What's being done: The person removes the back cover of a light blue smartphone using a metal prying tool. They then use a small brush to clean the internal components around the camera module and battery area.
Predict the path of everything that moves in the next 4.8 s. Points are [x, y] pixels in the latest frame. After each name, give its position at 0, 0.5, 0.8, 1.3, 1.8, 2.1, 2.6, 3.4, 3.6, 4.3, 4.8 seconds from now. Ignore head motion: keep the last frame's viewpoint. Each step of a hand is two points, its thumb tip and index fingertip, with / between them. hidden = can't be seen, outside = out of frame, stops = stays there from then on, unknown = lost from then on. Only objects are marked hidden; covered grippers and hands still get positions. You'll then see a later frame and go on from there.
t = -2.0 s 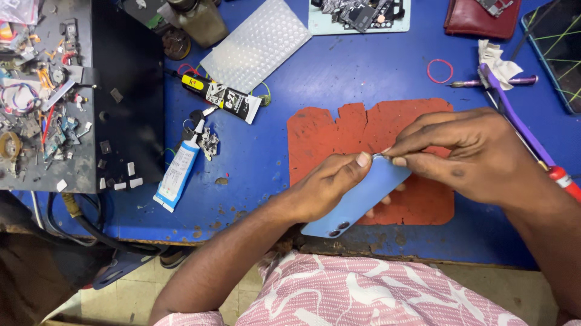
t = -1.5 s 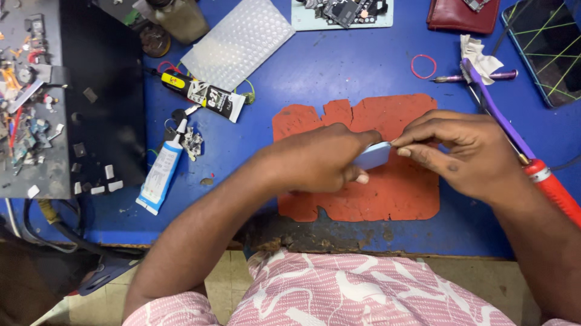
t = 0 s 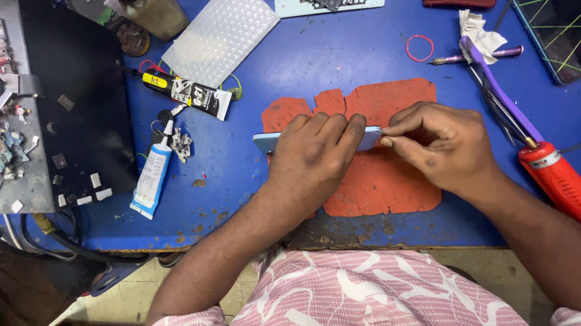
thin metal prying blade: [382, 132] [380, 132] [379, 132] [378, 136] [378, 138] [375, 138] [373, 143] [373, 144] hidden hidden hidden
left hand: [345, 145]/[356, 119] [344, 147]/[362, 117] [353, 151]/[370, 132] [357, 145]/[369, 127] [355, 142]/[364, 128] [356, 144]/[359, 134] [355, 144]/[361, 132] [351, 142]/[360, 124] [347, 142]/[363, 119] [301, 147]/[288, 119] [308, 149]/[290, 124]
right hand: [390, 140]/[394, 131] [383, 141]/[397, 139] [384, 138]/[397, 139] [390, 143]/[392, 135] [392, 141]/[394, 131] [393, 146]/[391, 136] [384, 153]/[386, 144] [387, 155]/[385, 146] [396, 146]/[393, 136] [358, 138]/[357, 124] [347, 144]/[357, 141]

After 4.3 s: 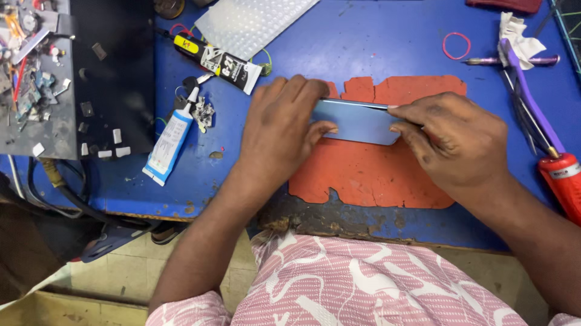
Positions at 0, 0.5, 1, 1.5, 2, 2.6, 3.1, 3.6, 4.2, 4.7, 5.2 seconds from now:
light blue smartphone with back cover: [343, 120] [341, 124] [347, 126] [352, 124] [354, 126] [361, 124] [365, 128] [367, 130] stops
left hand: [331, 127]/[325, 95] [338, 131]/[325, 101] [340, 132]/[326, 101] [344, 132]/[328, 105] [343, 132]/[329, 106] [341, 132]/[329, 106] [347, 132]/[341, 113] [349, 136]/[344, 120] stops
right hand: [392, 124]/[395, 108] [380, 128]/[394, 125] [384, 135]/[391, 132] [365, 131]/[377, 121] [367, 130]/[377, 123] [370, 136]/[377, 127] [363, 134]/[376, 123] [366, 138]/[375, 128] [370, 142]/[373, 133] [357, 139]/[366, 130] [360, 142]/[364, 135]

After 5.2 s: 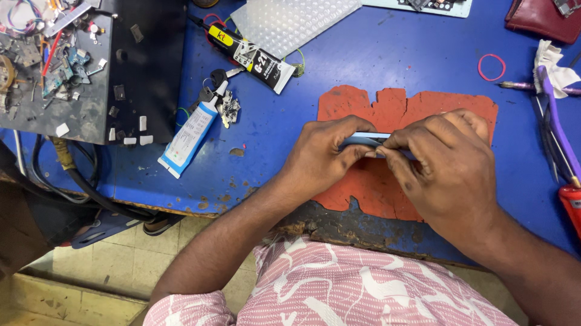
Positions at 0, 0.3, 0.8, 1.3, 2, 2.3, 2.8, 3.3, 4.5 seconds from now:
light blue smartphone with back cover: [392, 146] [392, 145] [391, 145] [397, 143] [400, 141] [401, 142] [400, 141] [405, 138] [410, 139]
left hand: [375, 151]/[372, 135] [374, 150]/[372, 135] [372, 149]/[372, 136] [370, 146]/[371, 133] [369, 142]/[375, 131] [366, 141]/[376, 130] [372, 142]/[378, 129] [369, 138]/[377, 122] [368, 143]/[378, 128]
right hand: [388, 154]/[394, 148] [388, 154]/[392, 147] [386, 154]/[392, 148] [397, 148]/[403, 139] [388, 153]/[393, 142] [388, 154]/[392, 142] [386, 154]/[390, 145] [381, 146]/[376, 126] [369, 151]/[377, 139]

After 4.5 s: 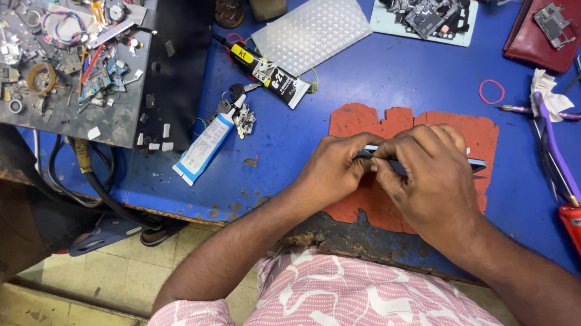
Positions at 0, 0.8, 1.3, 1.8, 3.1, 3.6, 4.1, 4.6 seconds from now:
light blue smartphone with back cover: [413, 158] [414, 160] [408, 147] [422, 138] [426, 151] [423, 152] [425, 150] [421, 156]
left hand: [372, 160]/[382, 147] [367, 162]/[385, 147] [387, 160]/[410, 114] [401, 87]/[445, 90] [420, 104]/[457, 120] [411, 98]/[455, 117] [417, 81]/[469, 110] [420, 97]/[475, 120]
right hand: [376, 167]/[384, 156] [377, 169]/[382, 160] [427, 129]/[436, 123] [435, 136]/[458, 100] [444, 148]/[461, 138] [441, 153]/[457, 143] [438, 140]/[452, 119] [440, 146]/[449, 128]

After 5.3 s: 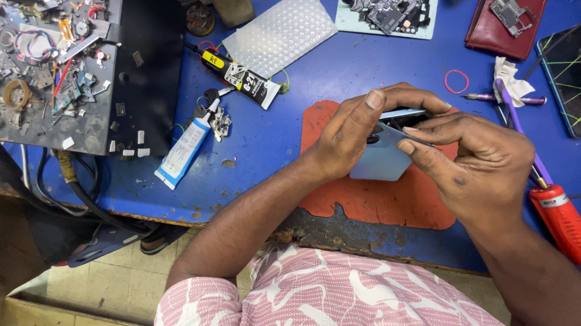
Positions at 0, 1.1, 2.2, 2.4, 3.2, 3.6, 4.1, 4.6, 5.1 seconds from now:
left hand: [378, 94]/[432, 113] [376, 87]/[428, 100] [361, 90]/[433, 100] [360, 89]/[429, 90] [369, 85]/[421, 87] [373, 85]/[423, 89] [374, 85]/[427, 89] stops
right hand: [408, 143]/[417, 136] [409, 138]/[416, 119] [392, 141]/[405, 122] [401, 131]/[417, 109] [411, 126]/[420, 99] [409, 128]/[419, 109] [410, 129]/[421, 108] stops

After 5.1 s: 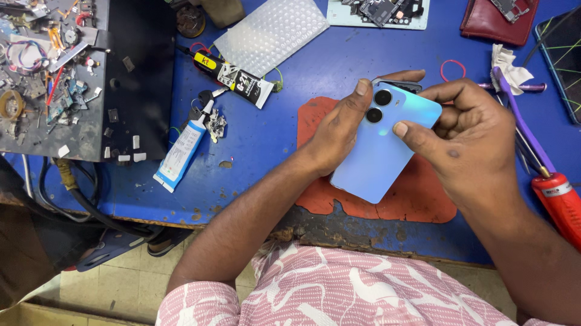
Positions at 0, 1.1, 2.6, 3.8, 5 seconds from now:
light blue smartphone with back cover: [383, 141] [386, 145] [346, 116] [371, 113] [368, 109]
left hand: [365, 80]/[419, 75] [365, 82]/[414, 81] [292, 67]/[358, 44] [379, 110]/[350, 44] [354, 111]/[347, 32]
right hand: [403, 125]/[415, 101] [401, 129]/[417, 105] [359, 178]/[362, 148] [391, 122]/[398, 103] [443, 94]/[441, 84]

